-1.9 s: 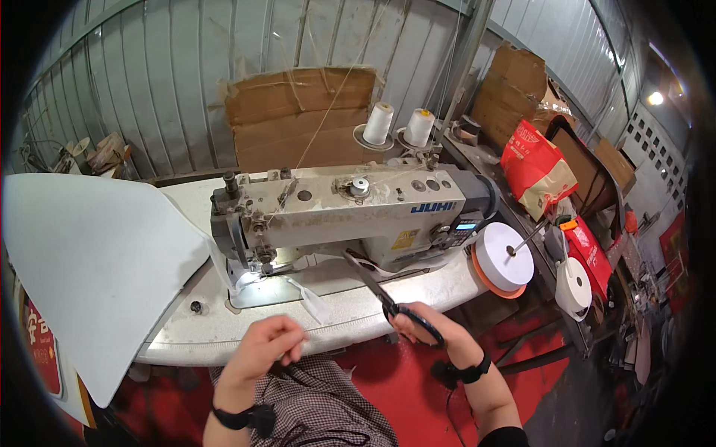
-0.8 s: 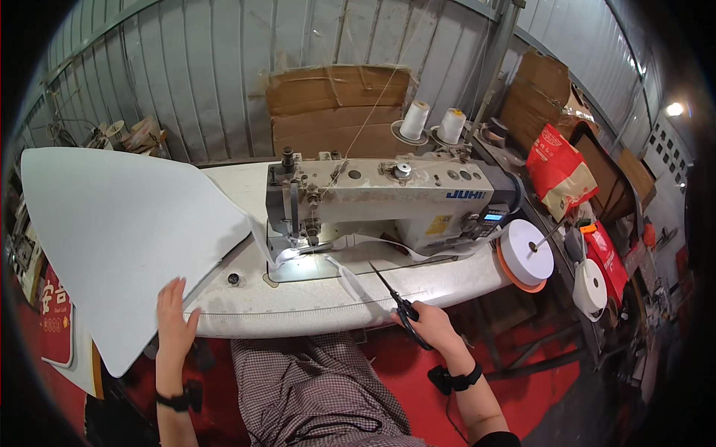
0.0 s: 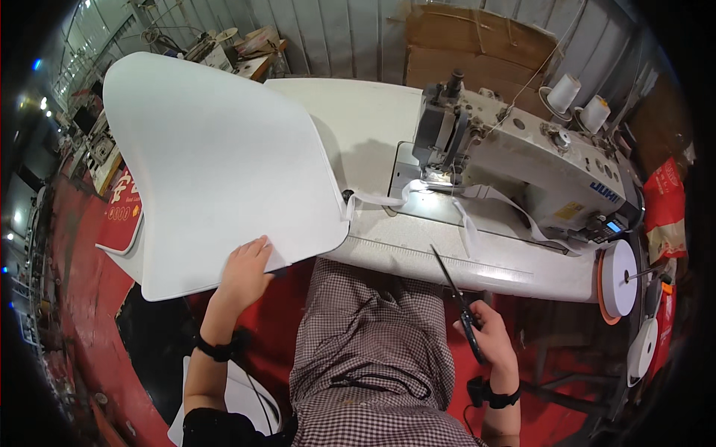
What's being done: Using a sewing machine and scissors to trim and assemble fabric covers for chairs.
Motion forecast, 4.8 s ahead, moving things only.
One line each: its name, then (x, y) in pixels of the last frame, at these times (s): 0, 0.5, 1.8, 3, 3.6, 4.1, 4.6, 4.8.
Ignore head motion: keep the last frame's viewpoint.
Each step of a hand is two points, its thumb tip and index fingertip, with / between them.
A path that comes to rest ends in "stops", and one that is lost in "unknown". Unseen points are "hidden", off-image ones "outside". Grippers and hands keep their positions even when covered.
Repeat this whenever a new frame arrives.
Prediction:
black scissors: (464, 310) (382, 292) (420, 272) (411, 221) (489, 287) (509, 248) (515, 244) (515, 244)
large grey mat with white back and binding: (218, 173) (218, 173) (214, 170) (219, 169) (219, 175) (218, 177) (202, 191) (209, 226)
left hand: (265, 266)/(269, 247) (345, 189)/(341, 189) (298, 211)/(293, 218) (301, 232)/(295, 233) (299, 216)/(294, 226) (316, 223)/(320, 212) (291, 253)/(279, 264) (338, 330)/(315, 341)
right hand: (456, 323)/(468, 320) (390, 295)/(377, 325) (431, 272)/(405, 295) (424, 209)/(398, 252) (477, 298)/(497, 304) (507, 267)/(525, 254) (364, 237)/(349, 239) (322, 201)/(304, 216)

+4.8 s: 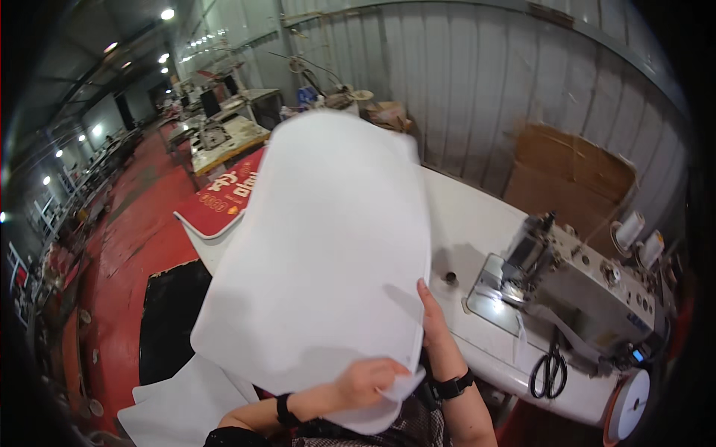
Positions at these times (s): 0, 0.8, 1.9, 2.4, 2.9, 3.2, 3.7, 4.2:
large grey mat with white back and binding: (324, 263) (329, 286) (386, 258) (418, 227) (292, 245) (279, 248) (281, 265) (284, 257)
left hand: (394, 384)/(374, 386) (247, 358)/(222, 353) (249, 350)/(244, 339) (338, 273)/(345, 252) (296, 349)/(317, 343) (271, 358)/(294, 354) (309, 368)/(311, 366) (234, 306)/(241, 305)
right hand: (419, 281)/(397, 288) (417, 209)/(410, 203) (426, 158)/(420, 135) (233, 256)/(220, 230) (265, 304)/(255, 286) (280, 325)/(271, 313) (366, 368)/(372, 370) (363, 313)/(370, 313)

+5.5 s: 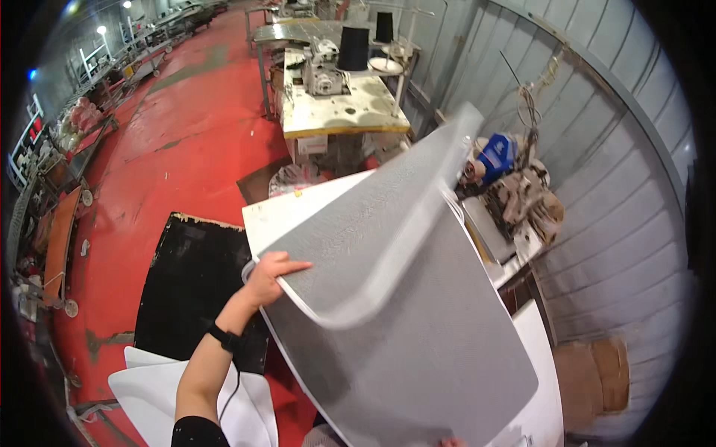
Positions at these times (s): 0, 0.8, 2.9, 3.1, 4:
red printed mat with grey back: (364, 229) (371, 248) (326, 180) stops
white shaped mat with grey back: (185, 408) (185, 408) (198, 411) (201, 412) (193, 411)
left hand: (286, 276)/(303, 263) (276, 284)/(297, 279) (263, 410)/(264, 409) (255, 401)/(253, 403) (235, 395)/(231, 394)
right hand: (444, 440)/(445, 442) (416, 302)/(412, 294) (398, 344)/(394, 338) (408, 341)/(404, 336) (397, 340)/(402, 334)

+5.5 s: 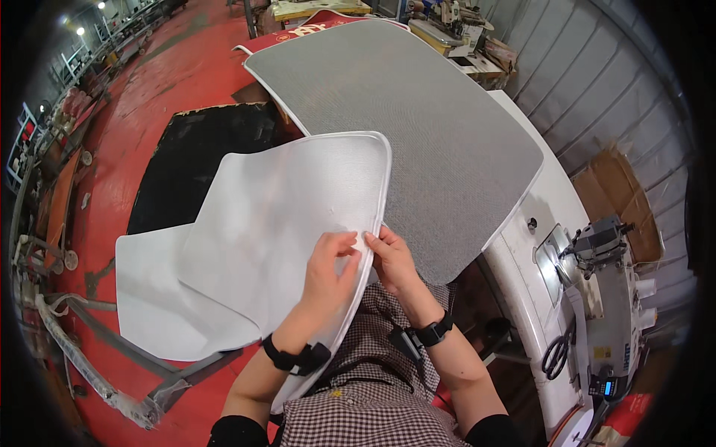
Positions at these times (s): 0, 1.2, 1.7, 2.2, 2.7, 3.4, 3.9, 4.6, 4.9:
black scissors: (562, 344) (562, 344) (562, 344) (556, 348) (557, 358) (467, 303) (427, 276) (426, 267) (425, 265)
white shaped mat with grey back: (291, 240) (284, 224) (295, 230) (303, 234) (295, 239) (292, 246) stops
left hand: (358, 254)/(353, 230) (360, 215)/(357, 213) (370, 235)/(364, 214) (380, 252)/(376, 223) (386, 261)/(383, 234) stops
right hand: (367, 233)/(358, 225) (359, 236)/(353, 225) (421, 276)/(415, 260) (561, 345)/(569, 341) (553, 366)/(559, 360) (495, 337)/(480, 312) (465, 291)/(448, 290) (464, 275)/(448, 287) (461, 273)/(451, 286)

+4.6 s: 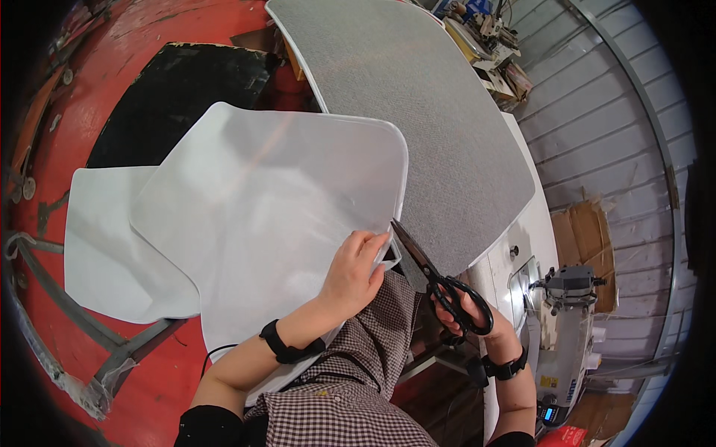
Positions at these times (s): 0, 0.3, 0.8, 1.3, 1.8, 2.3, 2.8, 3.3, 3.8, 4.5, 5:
black scissors: (439, 282) (439, 280) (449, 278) (454, 268) (453, 269) (466, 285) (491, 304) (514, 315) (501, 353) (465, 359) (437, 339)
large grey mat with white back and binding: (425, 123) (425, 123) (425, 123) (425, 123) (425, 123) (425, 123) (425, 123) (425, 123) (425, 123) (443, 146) (436, 151)
white shaped mat with grey back: (274, 215) (274, 215) (274, 214) (273, 215) (273, 216) (272, 218) (206, 190) (23, 190) (143, 202) stops
left hand: (379, 265)/(385, 236) (379, 265)/(386, 237) (378, 265)/(387, 237) (379, 264)/(388, 236) (378, 266)/(387, 237) (379, 264)/(384, 236) (165, 168)/(162, 158) unknown
right hand: (466, 295)/(439, 299) (465, 292)/(442, 299) (462, 293)/(451, 291) (469, 279)/(464, 285) (465, 283)/(468, 289) (480, 308)/(466, 294) (514, 321)/(483, 308) (525, 324)/(498, 322) (507, 363)/(483, 356) (448, 370)/(434, 360) (424, 338)/(394, 336)

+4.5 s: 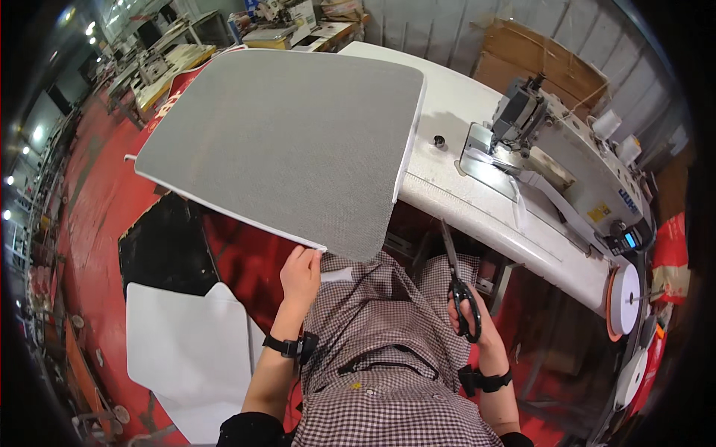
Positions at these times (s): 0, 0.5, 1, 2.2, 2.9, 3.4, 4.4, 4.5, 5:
black scissors: (456, 285) (391, 287) (364, 286) (372, 276) (372, 277) (368, 278) (485, 284) (522, 281) (555, 236)
large grey mat with white back and binding: (296, 140) (307, 154) (302, 155) (294, 157) (293, 155) (289, 156) (308, 146) (318, 139) (318, 136)
left hand: (317, 254)/(316, 259) (318, 250)/(311, 248) (308, 253)/(308, 253) (319, 261)/(316, 263) (314, 261)/(313, 264) (315, 262)/(315, 265) (312, 264)/(306, 260) (305, 262)/(302, 264) (305, 274)/(297, 279)
right hand: (462, 301)/(452, 298) (408, 293)/(392, 307) (386, 277)/(375, 311) (395, 256)/(386, 300) (388, 269)/(389, 303) (395, 260)/(390, 304) (477, 300)/(486, 292) (516, 296)/(528, 289) (557, 252)/(566, 242)

